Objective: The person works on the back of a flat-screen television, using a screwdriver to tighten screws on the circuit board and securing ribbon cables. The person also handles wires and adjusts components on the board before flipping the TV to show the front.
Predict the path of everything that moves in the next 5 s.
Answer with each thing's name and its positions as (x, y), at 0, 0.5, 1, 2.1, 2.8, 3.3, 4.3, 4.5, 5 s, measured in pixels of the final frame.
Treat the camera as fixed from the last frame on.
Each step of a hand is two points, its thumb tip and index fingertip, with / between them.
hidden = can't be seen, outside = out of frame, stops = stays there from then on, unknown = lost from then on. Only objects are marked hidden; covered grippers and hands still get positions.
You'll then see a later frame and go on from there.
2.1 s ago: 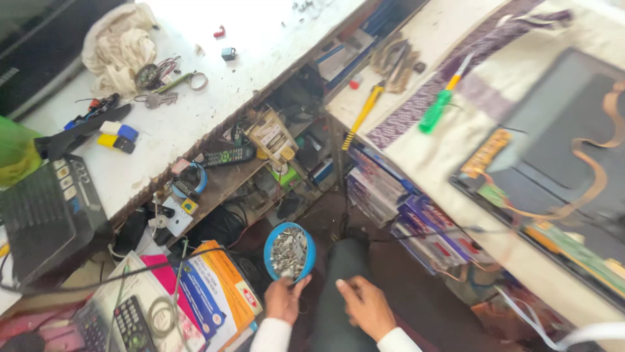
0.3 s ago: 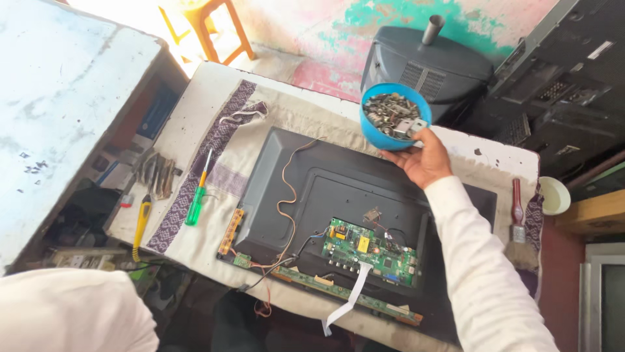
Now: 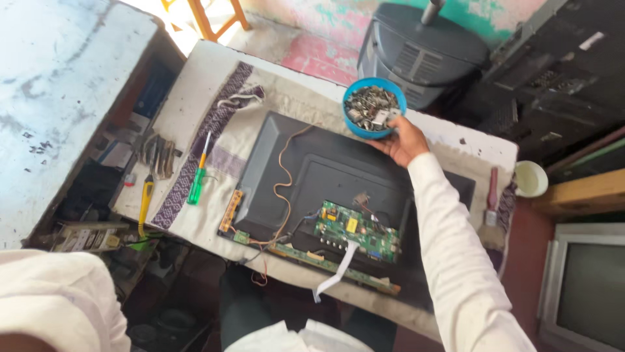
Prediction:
blue bowl of screws: (374, 108) (362, 118) stops
small screw: hidden hidden hidden hidden hidden hidden hidden (361, 106) (263, 212)
left hand: (145, 79)/outside (62, 93)/outside (109, 173)/(73, 100) (193, 107)/(175, 61) (238, 159)/(242, 148) (246, 138)/(247, 134) (246, 141)/(247, 135) (246, 138)/(246, 131) (257, 213)/(256, 208)
right hand: (392, 127)/(382, 121) (406, 156)/(406, 159) (422, 172)/(426, 169) (383, 123)/(383, 119) (371, 110)/(367, 103) (363, 101)/(363, 94) (356, 102)/(355, 101) (363, 105)/(361, 107) (267, 209)/(264, 215)

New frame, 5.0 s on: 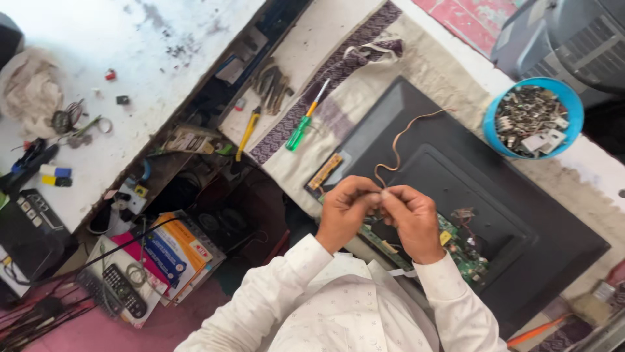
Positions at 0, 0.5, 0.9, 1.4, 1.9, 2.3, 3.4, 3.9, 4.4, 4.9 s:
green-handled screwdriver: (306, 120) (312, 120) (432, 122) (516, 275) (513, 276) (500, 265) (470, 206) stops
small screw: (380, 195) (396, 207) (409, 218) (424, 230) (426, 232) hidden hidden hidden hidden hidden
left hand: (374, 193)/(375, 188) (276, 197)/(280, 191) (312, 201)/(316, 193) (416, 226)/(422, 224) (422, 230)/(427, 228) (420, 225)/(424, 210) (406, 223)/(407, 201) stops
right hand: (386, 194)/(378, 196) (306, 138)/(298, 132) (415, 135)/(440, 120) (519, 272)/(583, 285) (513, 275)/(574, 290) (494, 263)/(553, 277) (466, 212)/(503, 197) (466, 212)/(484, 223) (471, 212)/(494, 233) (469, 210)/(492, 227)

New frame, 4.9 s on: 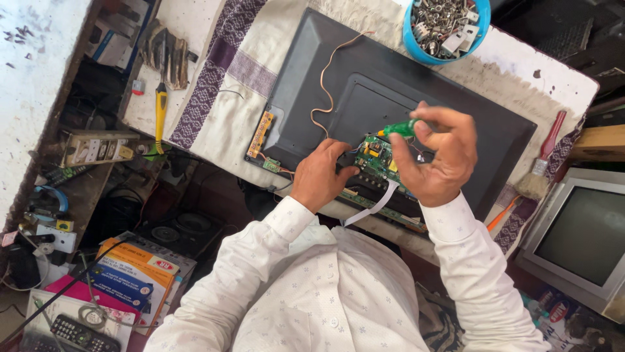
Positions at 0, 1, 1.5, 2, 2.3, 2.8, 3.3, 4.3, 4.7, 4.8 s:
green-handled screwdriver: (396, 129) (395, 136) (397, 146) (409, 130) (409, 134) (398, 144) (394, 146) (535, 198) (537, 224) (539, 231)
small screw: hidden hidden hidden hidden hidden hidden hidden (428, 157) (438, 173) (442, 179)
left hand: (356, 170)/(349, 150) (355, 170)/(347, 149) (355, 150)/(344, 132) (374, 76)/(371, 67) (390, 45)/(389, 37) (418, 21)/(420, 21) (415, 17)/(419, 10) (422, 147)/(428, 149) (434, 167)/(438, 169) (439, 173)/(443, 174)
right hand: (397, 130)/(422, 138) (397, 140)/(425, 150) (380, 148)/(413, 150) (390, 144)/(422, 135) (386, 148)/(418, 139) (376, 158)/(411, 143) (377, 161)/(412, 140) (535, 193)/(609, 212) (529, 215)/(611, 242) (529, 222)/(619, 253)

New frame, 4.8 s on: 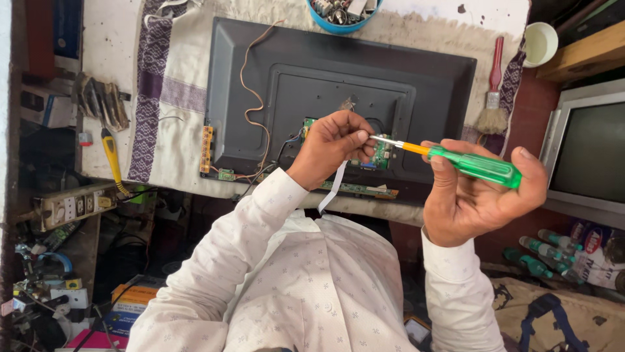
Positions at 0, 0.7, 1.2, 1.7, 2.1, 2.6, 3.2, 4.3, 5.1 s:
green-handled screwdriver: (449, 158) (433, 181) (421, 173) (414, 166) (410, 170) (404, 163) (408, 164) (407, 168) (407, 173)
small screw: (370, 137) (386, 166) hidden hidden hidden hidden hidden hidden hidden
left hand: (364, 132)/(370, 132) (344, 145)/(345, 135) (335, 148)/(337, 139) (339, 147)/(340, 136) (346, 146)/(344, 134) (360, 142)/(378, 137) (359, 126)/(370, 125) (372, 124)/(376, 125) (378, 128)/(379, 128)
right hand: (440, 152)/(522, 154) (424, 181)/(464, 175) (411, 172)/(444, 163) (426, 170)/(442, 155) (418, 167)/(442, 179) (404, 165)/(430, 178) (415, 162)/(444, 180) (408, 164)/(432, 183) (405, 180)/(429, 190)

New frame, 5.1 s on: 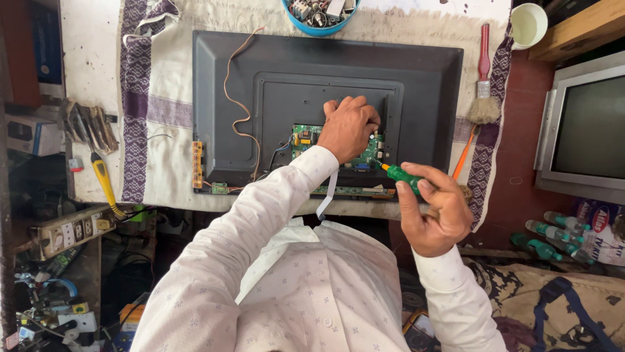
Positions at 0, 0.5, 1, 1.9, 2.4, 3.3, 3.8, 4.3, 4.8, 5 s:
green-handled screwdriver: (400, 175) (399, 176) (404, 175) (414, 179) (470, 139) (443, 148) stops
left hand: (373, 127)/(375, 128) (372, 130)/(375, 130) (369, 129)/(374, 132) (367, 132)/(375, 136) (344, 143)/(358, 137) (335, 126)/(346, 121) (334, 136)/(341, 129) (341, 140)/(342, 136) stops
right hand: (399, 182)/(425, 191) (398, 186)/(426, 191) (404, 185)/(431, 185) (397, 172)/(417, 169) (465, 133)/(496, 111) (360, 146)/(362, 140) (360, 145)/(361, 140) (360, 148)/(360, 141) (359, 154)/(355, 148) (359, 151)/(356, 145)

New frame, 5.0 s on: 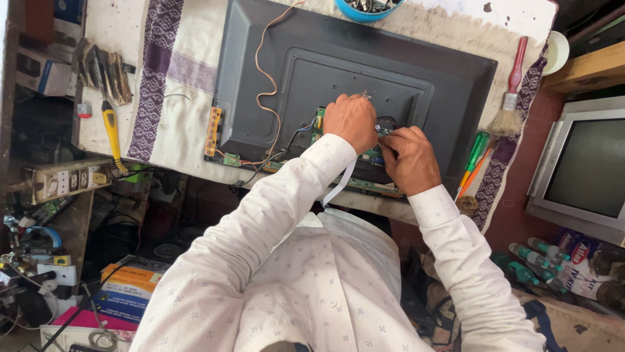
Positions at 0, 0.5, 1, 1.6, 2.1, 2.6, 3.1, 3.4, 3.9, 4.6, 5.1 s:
orange wire with connector: (267, 95) (267, 95) (267, 95) (269, 72) (312, 87) (310, 99) (301, 100) (303, 102) (301, 103) stops
left hand: (369, 134)/(369, 127) (270, 121)/(267, 115) (242, 178)/(234, 162) (264, 45)/(254, 43) (297, 99)/(290, 94) (221, 115)/(215, 111) (291, 178)/(293, 173) (314, 181)/(316, 175) (340, 188)/(333, 179) (359, 167)/(353, 165) (365, 158)/(350, 163)
right hand: (383, 146)/(381, 140) (388, 147)/(388, 140) (388, 148)/(387, 141) (338, 161)/(336, 151) (354, 94)/(369, 62) (397, 146)/(389, 145) (381, 151)/(372, 147) (378, 153)/(373, 149) stops

